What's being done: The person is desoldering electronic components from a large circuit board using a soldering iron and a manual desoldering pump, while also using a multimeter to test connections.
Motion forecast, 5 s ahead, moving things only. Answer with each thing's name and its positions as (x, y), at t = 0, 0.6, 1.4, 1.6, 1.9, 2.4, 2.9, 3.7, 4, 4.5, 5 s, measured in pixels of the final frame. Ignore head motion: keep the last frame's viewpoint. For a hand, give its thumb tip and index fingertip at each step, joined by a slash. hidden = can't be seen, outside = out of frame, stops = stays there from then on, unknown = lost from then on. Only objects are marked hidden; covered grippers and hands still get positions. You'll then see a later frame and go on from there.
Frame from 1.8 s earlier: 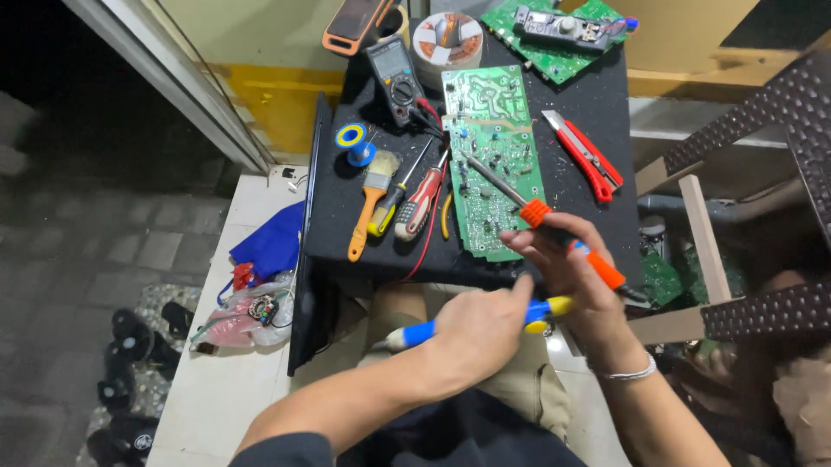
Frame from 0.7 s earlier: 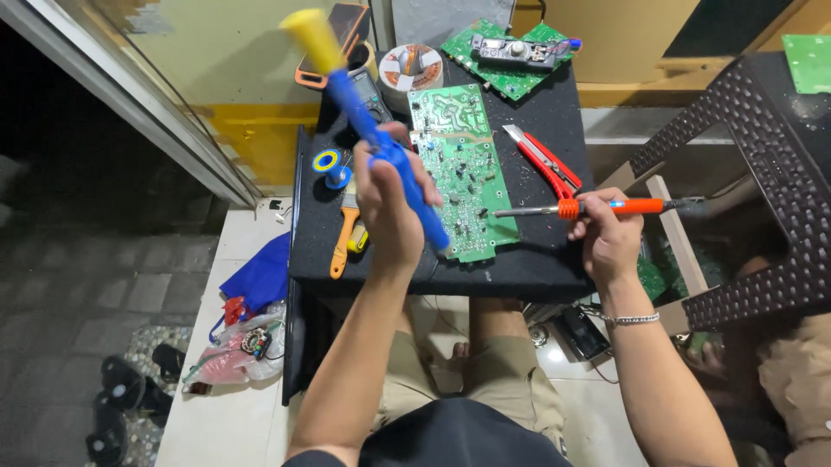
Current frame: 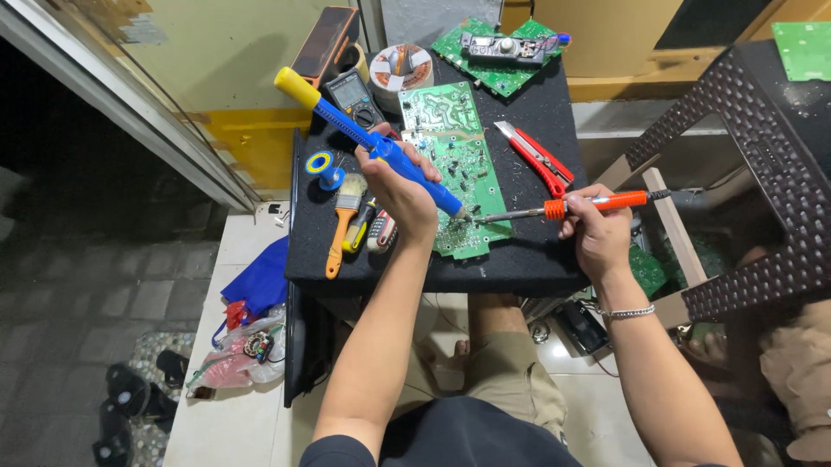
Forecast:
blue and yellow desoldering pump: (379, 148) (376, 153) (375, 154) (375, 155) (374, 155) (373, 164) (401, 193) (431, 228) (433, 226) (433, 226) (425, 231)
orange-handled soldering iron: (565, 208) (565, 213) (565, 216) (565, 217) (564, 217) (563, 218) (579, 218) (568, 230) (567, 235) (572, 233) (582, 226)
left hand: (360, 167)/(389, 127) (357, 174)/(383, 132) (362, 180)/(384, 135) (362, 179)/(384, 136) (358, 181)/(382, 136) (374, 187)/(391, 149) (443, 210)/(411, 197) (452, 250)/(424, 215) (454, 249)/(429, 215) (453, 248)/(429, 215) (444, 242)/(420, 221)
right hand: (572, 195)/(568, 197) (570, 206)/(569, 202) (570, 211)/(568, 206) (572, 211)/(569, 206) (571, 211)/(569, 206) (572, 213)/(570, 208) (589, 211)/(583, 207) (572, 230)/(572, 222) (567, 240)/(571, 228) (572, 240)/(572, 231) (600, 225)/(589, 219)

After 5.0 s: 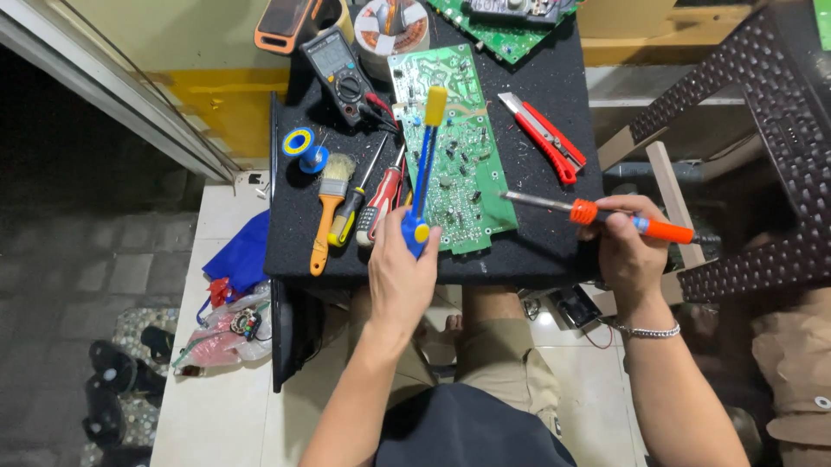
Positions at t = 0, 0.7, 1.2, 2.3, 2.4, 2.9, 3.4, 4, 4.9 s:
blue and yellow desoldering pump: (417, 221) (464, 330) (470, 174) (485, 149) (478, 132) (373, 106) (393, 101) (403, 104) (338, 179)
orange-handled soldering iron: (593, 214) (508, 239) (606, 198) (597, 223) (600, 227) (578, 228) (574, 233) (573, 235) (620, 225)
left hand: (439, 233)/(412, 209) (491, 325)/(499, 306) (477, 197)/(464, 173) (477, 174)/(477, 145) (491, 160)/(480, 131) (345, 129)/(379, 74) (368, 124)/(403, 70) (377, 131)/(416, 74) (375, 230)/(409, 169)
right hand: (614, 213)/(601, 205) (543, 261)/(506, 235) (645, 212)/(623, 185) (597, 260)/(595, 224) (619, 251)/(611, 217) (597, 238)/(591, 224) (592, 243)/(589, 229) (589, 244)/(586, 231) (639, 235)/(633, 220)

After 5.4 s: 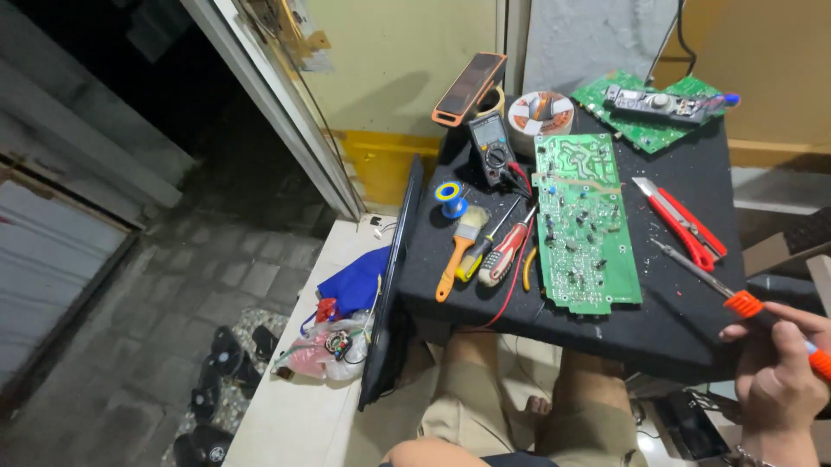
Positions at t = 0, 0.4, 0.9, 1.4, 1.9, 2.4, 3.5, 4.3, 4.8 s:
blue and yellow desoldering pump: (534, 333) (523, 433) (610, 402) (599, 403) (558, 184) (565, 170) (565, 175) stops
orange-handled soldering iron: (752, 310) (765, 312) (731, 310) (674, 313) (722, 317) (720, 321) (714, 324) stops
right hand: (785, 327)/(782, 308) (804, 337)/(791, 314) (807, 335)/(762, 307) (726, 335)/(687, 306) (750, 326)/(737, 312) (745, 331)/(734, 317) (736, 333)/(726, 320) stops

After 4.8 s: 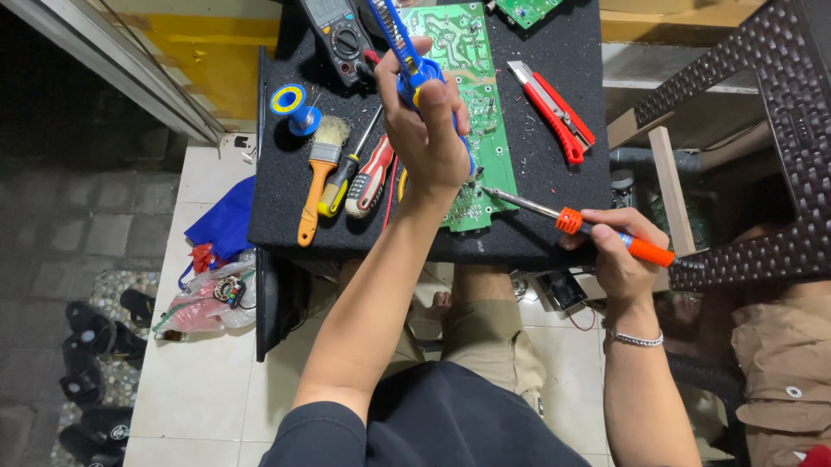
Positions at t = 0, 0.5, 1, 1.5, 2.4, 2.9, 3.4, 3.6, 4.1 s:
blue and yellow desoldering pump: (417, 75) (413, 77) (413, 74) (409, 68) (420, 67) (420, 187) (419, 197) stops
orange-handled soldering iron: (579, 224) (578, 226) (574, 226) (575, 225) (579, 224) (577, 231) (572, 230) (575, 226) (583, 201)
left hand: (426, 92)/(430, 43) (423, 95)/(429, 47) (422, 93)/(429, 46) (415, 87)/(425, 44) (425, 84)/(439, 53) (454, 204)/(413, 173) (442, 227)/(415, 182) stops
right hand: (597, 231)/(590, 220) (595, 234)/(589, 218) (588, 241)/(586, 221) (589, 242)/(587, 222) (599, 239)/(594, 219) (587, 236)/(578, 217) (587, 232)/(576, 215) (594, 228)/(582, 211) (609, 194)/(593, 194)

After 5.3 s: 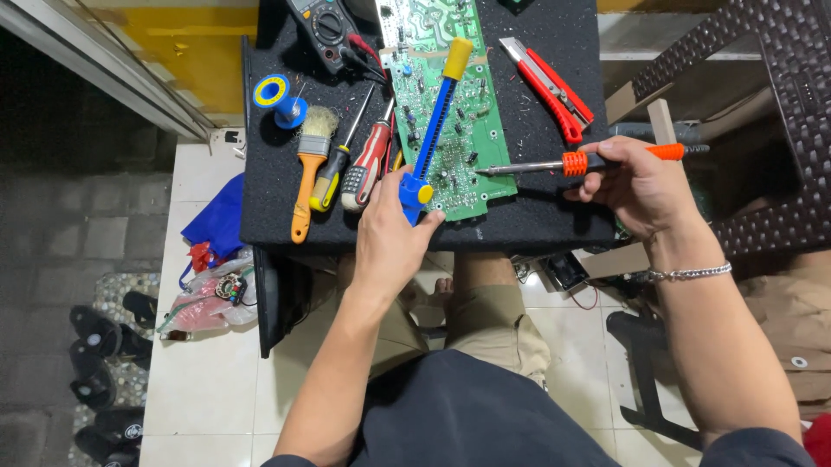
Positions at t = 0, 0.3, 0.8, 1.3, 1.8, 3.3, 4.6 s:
blue and yellow desoldering pump: (418, 183) (417, 183) (415, 183) (414, 184) (415, 183) (474, 103) (499, 101)
orange-handled soldering iron: (586, 162) (585, 160) (588, 162) (583, 159) (580, 149) (559, 174) outside
large green circuit board: (447, 101) (447, 101) (447, 101) (447, 101) (447, 101) (447, 101) (457, 3)
left hand: (436, 217)/(408, 168) (436, 217)/(408, 169) (435, 216)/(405, 169) (434, 216)/(406, 169) (436, 216)/(407, 170) (453, 211)/(384, 167) (478, 100)/(492, 84)
right hand: (610, 145)/(592, 148) (608, 146)/(592, 146) (616, 152)/(601, 153) (609, 145)/(593, 148) (601, 130)/(588, 135) (504, 213)/(551, 167) (538, 64)/outside

